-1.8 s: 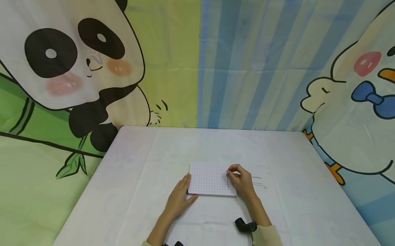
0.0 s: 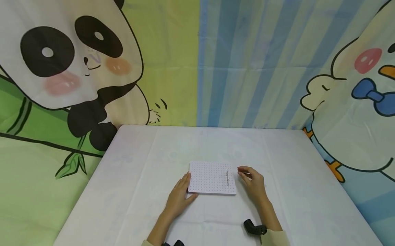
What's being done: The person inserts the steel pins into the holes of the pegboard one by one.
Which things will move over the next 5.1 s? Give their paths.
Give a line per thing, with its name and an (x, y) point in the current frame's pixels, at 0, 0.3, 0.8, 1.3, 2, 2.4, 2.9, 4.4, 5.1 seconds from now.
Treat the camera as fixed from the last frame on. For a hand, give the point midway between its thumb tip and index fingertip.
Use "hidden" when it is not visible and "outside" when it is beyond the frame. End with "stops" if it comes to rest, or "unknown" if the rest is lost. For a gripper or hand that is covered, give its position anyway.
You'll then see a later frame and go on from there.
thin steel pin: (258, 183) (258, 183) (258, 183) (253, 182) (253, 181) (253, 179) (247, 174) (226, 171) (227, 172)
right hand: (237, 172) (250, 177) (252, 183) (251, 183) (251, 183) (251, 176) (245, 169) (225, 169) (225, 170)

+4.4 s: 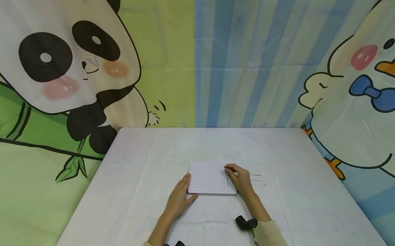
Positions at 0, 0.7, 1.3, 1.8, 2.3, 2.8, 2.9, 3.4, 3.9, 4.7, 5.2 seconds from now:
thin steel pin: (257, 180) (257, 180) (257, 180) (257, 180) (257, 180) (252, 180) (252, 180) (252, 175) (249, 171) (228, 167) (227, 168)
right hand: (224, 169) (224, 170) (226, 169) (240, 169) (250, 179) (250, 181) (250, 181) (250, 175) (249, 167) (228, 164) (225, 166)

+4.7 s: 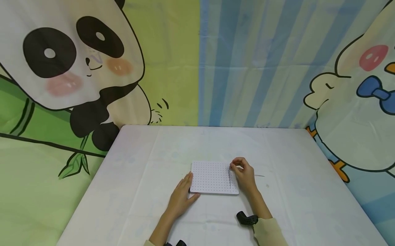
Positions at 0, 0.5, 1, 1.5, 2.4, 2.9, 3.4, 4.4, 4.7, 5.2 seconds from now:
right hand: (231, 164) (228, 166) (227, 167) (227, 168) (248, 169) (254, 174) (254, 175) stops

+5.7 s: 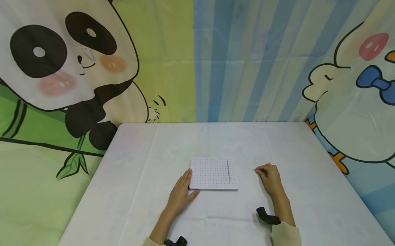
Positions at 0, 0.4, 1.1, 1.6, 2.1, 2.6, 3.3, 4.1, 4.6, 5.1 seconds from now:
thin steel pin: (254, 169) (256, 167) (243, 161) (229, 160) stops
right hand: (256, 171) (256, 166) (245, 157) (231, 157) (227, 159) (225, 160) (230, 158) (250, 165) (251, 170) (250, 170)

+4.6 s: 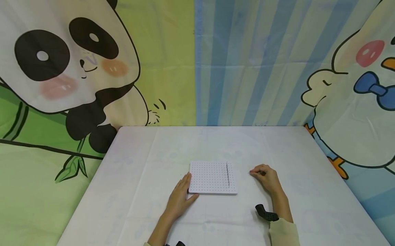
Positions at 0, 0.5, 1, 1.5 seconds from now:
thin steel pin: (252, 173) (251, 172) (239, 164) (227, 162)
right hand: (250, 174) (250, 173) (239, 160) (226, 158)

